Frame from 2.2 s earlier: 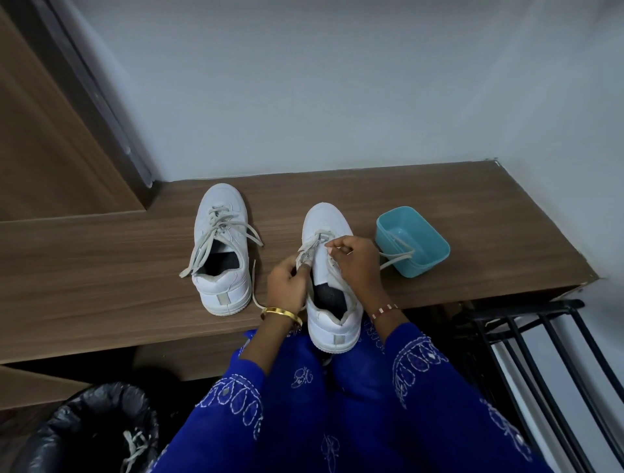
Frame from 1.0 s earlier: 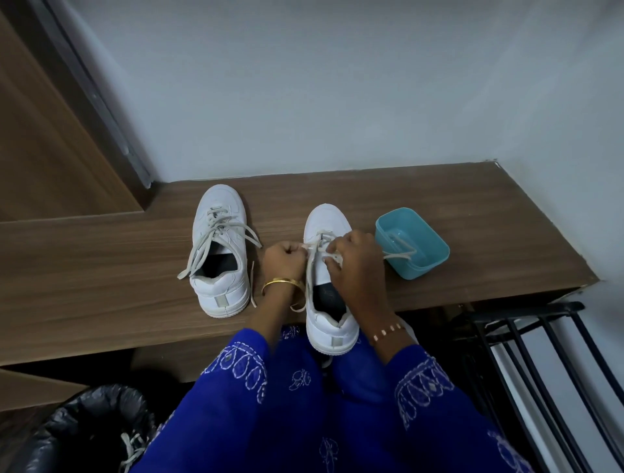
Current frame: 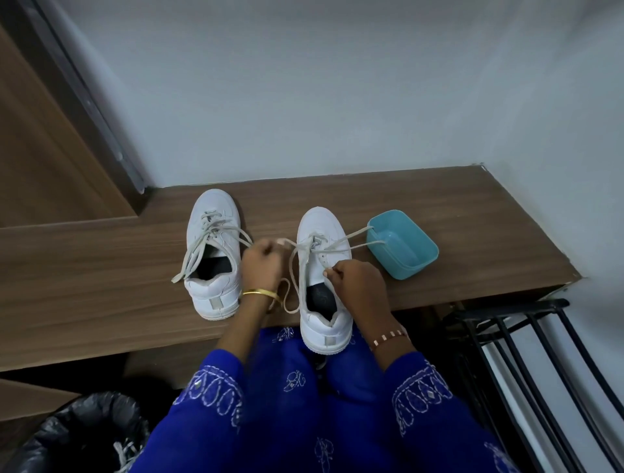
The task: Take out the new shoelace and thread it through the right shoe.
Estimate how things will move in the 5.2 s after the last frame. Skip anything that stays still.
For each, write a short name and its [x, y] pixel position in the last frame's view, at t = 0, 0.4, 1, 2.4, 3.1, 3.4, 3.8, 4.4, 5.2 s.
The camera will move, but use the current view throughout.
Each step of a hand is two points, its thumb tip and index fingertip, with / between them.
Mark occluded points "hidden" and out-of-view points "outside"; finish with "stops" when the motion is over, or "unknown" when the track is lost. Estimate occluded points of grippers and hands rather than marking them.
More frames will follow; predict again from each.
off-white shoelace: [302, 248] [295, 257] [286, 250] [300, 252] [296, 236] [301, 242] [298, 238] [319, 238] [323, 243]
left hand: [278, 242]/[282, 253] [256, 241]/[248, 233] [230, 230]/[246, 232] [293, 248]/[290, 268] [255, 184]/[270, 180] [305, 194]/[327, 211] [289, 194]/[303, 211] [313, 233]/[317, 219] [309, 237]/[316, 229]
right hand: [327, 263]/[337, 275] [328, 262]/[335, 270] [328, 263]/[337, 275] [338, 263]/[346, 282] [329, 264]/[337, 270] [333, 236]/[337, 219] [341, 223]/[339, 230] [336, 224]/[327, 225] [346, 239]/[337, 235]

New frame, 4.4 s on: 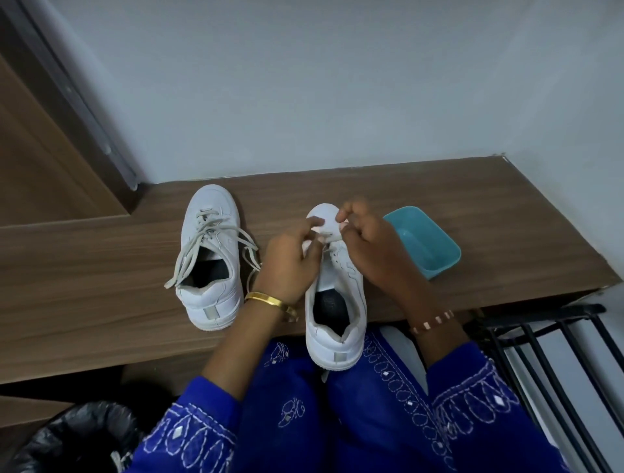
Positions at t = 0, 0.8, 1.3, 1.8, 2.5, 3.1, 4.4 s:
off-white shoelace: [326, 240] [331, 245] [335, 245] [335, 242] [335, 249] [337, 247] [325, 245]
left hand: [319, 234]/[324, 218] [314, 238]/[322, 229] [324, 238]/[339, 230] [329, 233]/[331, 231] [331, 245]/[328, 247] [331, 247]/[337, 259] [317, 271]/[311, 269]
right hand: [346, 224]/[336, 226] [356, 240]/[346, 235] [346, 238]/[343, 241] [348, 233]/[351, 229] [355, 258]/[353, 262] [352, 256]/[350, 262] [339, 247]/[337, 251]

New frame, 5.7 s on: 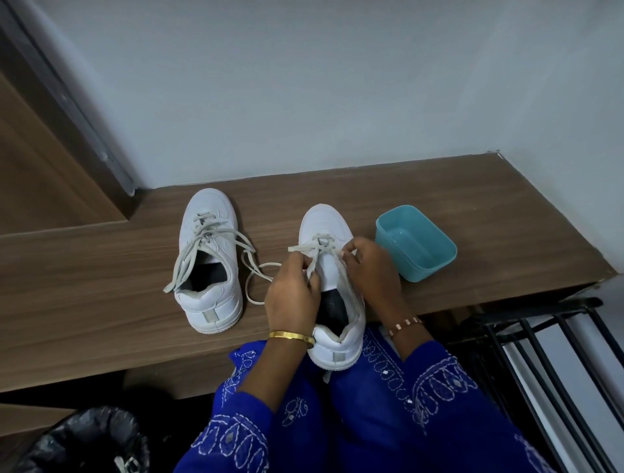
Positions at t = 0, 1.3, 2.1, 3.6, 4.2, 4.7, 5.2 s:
off-white shoelace: [316, 248] [327, 246] [316, 261] [309, 268] [292, 267] [299, 275] [305, 273]
left hand: [310, 269]/[308, 269] [309, 257]/[305, 279] [299, 267]/[305, 278] [281, 258]/[291, 256] [224, 235]/[234, 239] [261, 268]/[272, 277] [295, 270]/[302, 286]
right hand: [346, 246]/[344, 252] [349, 244]/[346, 232] [328, 263]/[325, 265] [333, 280]/[344, 279] stops

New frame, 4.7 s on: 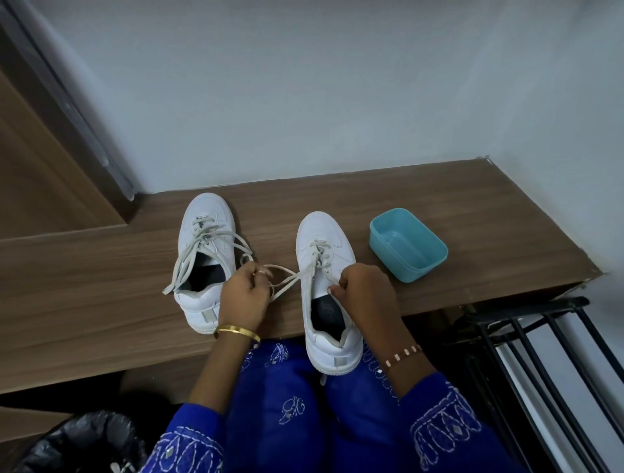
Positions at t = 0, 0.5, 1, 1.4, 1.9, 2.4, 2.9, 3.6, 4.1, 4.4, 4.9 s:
off-white shoelace: [295, 275] [301, 273] [302, 274] [304, 266] [293, 269] [299, 273] [302, 266] [310, 259] [310, 256] [322, 257] [327, 254]
left hand: [259, 269]/[270, 278] [292, 271]/[298, 286] [288, 277]/[294, 298] [299, 254]/[309, 264] [244, 203]/[260, 204] [313, 216]/[320, 246] [270, 250]/[266, 230] [306, 244]/[309, 254] [279, 249]/[276, 229] [313, 248]/[315, 261] [322, 261]/[342, 245]
right hand: [330, 278]/[342, 280] [330, 279]/[343, 281] [338, 275]/[351, 289] [338, 274]/[350, 288] [333, 274]/[346, 279] [309, 235]/[307, 243] [328, 230]/[330, 243] [325, 240]/[339, 251] [339, 237]/[344, 258] [345, 244]/[344, 252] [342, 244]/[337, 242]

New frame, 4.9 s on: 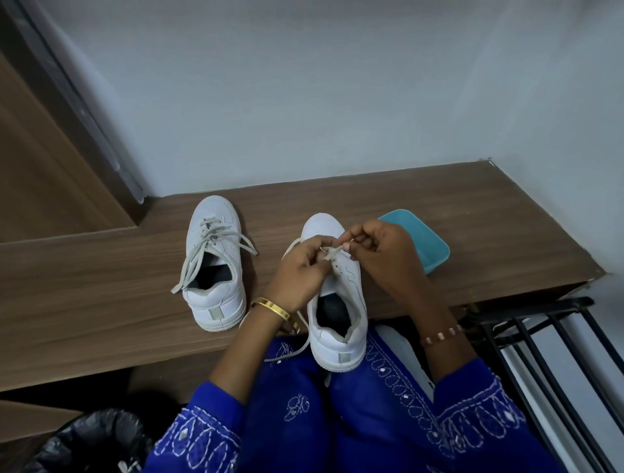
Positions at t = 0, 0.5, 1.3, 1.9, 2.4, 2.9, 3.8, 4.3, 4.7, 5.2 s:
off-white shoelace: [330, 253] [325, 257] [332, 259] [334, 259] [329, 254] [331, 259] [340, 263] [339, 264] [326, 263] [327, 263]
left hand: [325, 260]/[344, 244] [321, 255]/[324, 267] [327, 253]/[323, 256] [332, 261]/[331, 266] [333, 263]/[334, 260] [318, 287]/[300, 263] [311, 284]/[306, 280] [311, 284]/[303, 278] [309, 286]/[303, 280] [308, 285]/[302, 284]
right hand: [345, 243]/[340, 241] [335, 280]/[338, 264] [347, 278]/[348, 272] [348, 279]/[349, 273] [355, 264]/[347, 267] [389, 239]/[380, 238] [420, 238]/[421, 236] [419, 248]/[412, 251] [348, 263]/[348, 269] [344, 266]/[342, 264]

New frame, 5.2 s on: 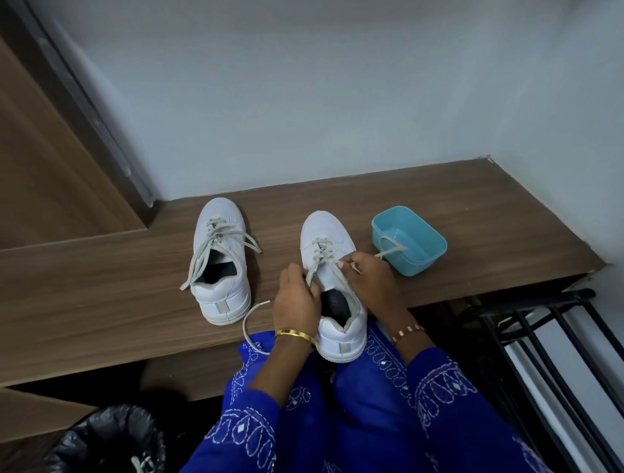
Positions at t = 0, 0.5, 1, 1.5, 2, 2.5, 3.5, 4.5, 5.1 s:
off-white shoelace: [328, 257] [331, 258] [328, 255] [324, 257] [321, 261] [320, 261] [326, 268] [322, 264] [319, 268]
left hand: [310, 278]/[304, 278] [311, 276]/[307, 277] [316, 268]/[314, 275] [307, 273]/[309, 272] [309, 275]/[311, 279] [311, 272]/[317, 268] [304, 273]/[301, 277] [308, 263]/[298, 287] [309, 272]/[306, 287]
right hand: [344, 260]/[342, 258] [362, 260]/[361, 262] [354, 254]/[338, 248] [342, 271]/[333, 269] [320, 269]/[322, 273] [333, 269]/[326, 260] [348, 292]/[352, 283] stops

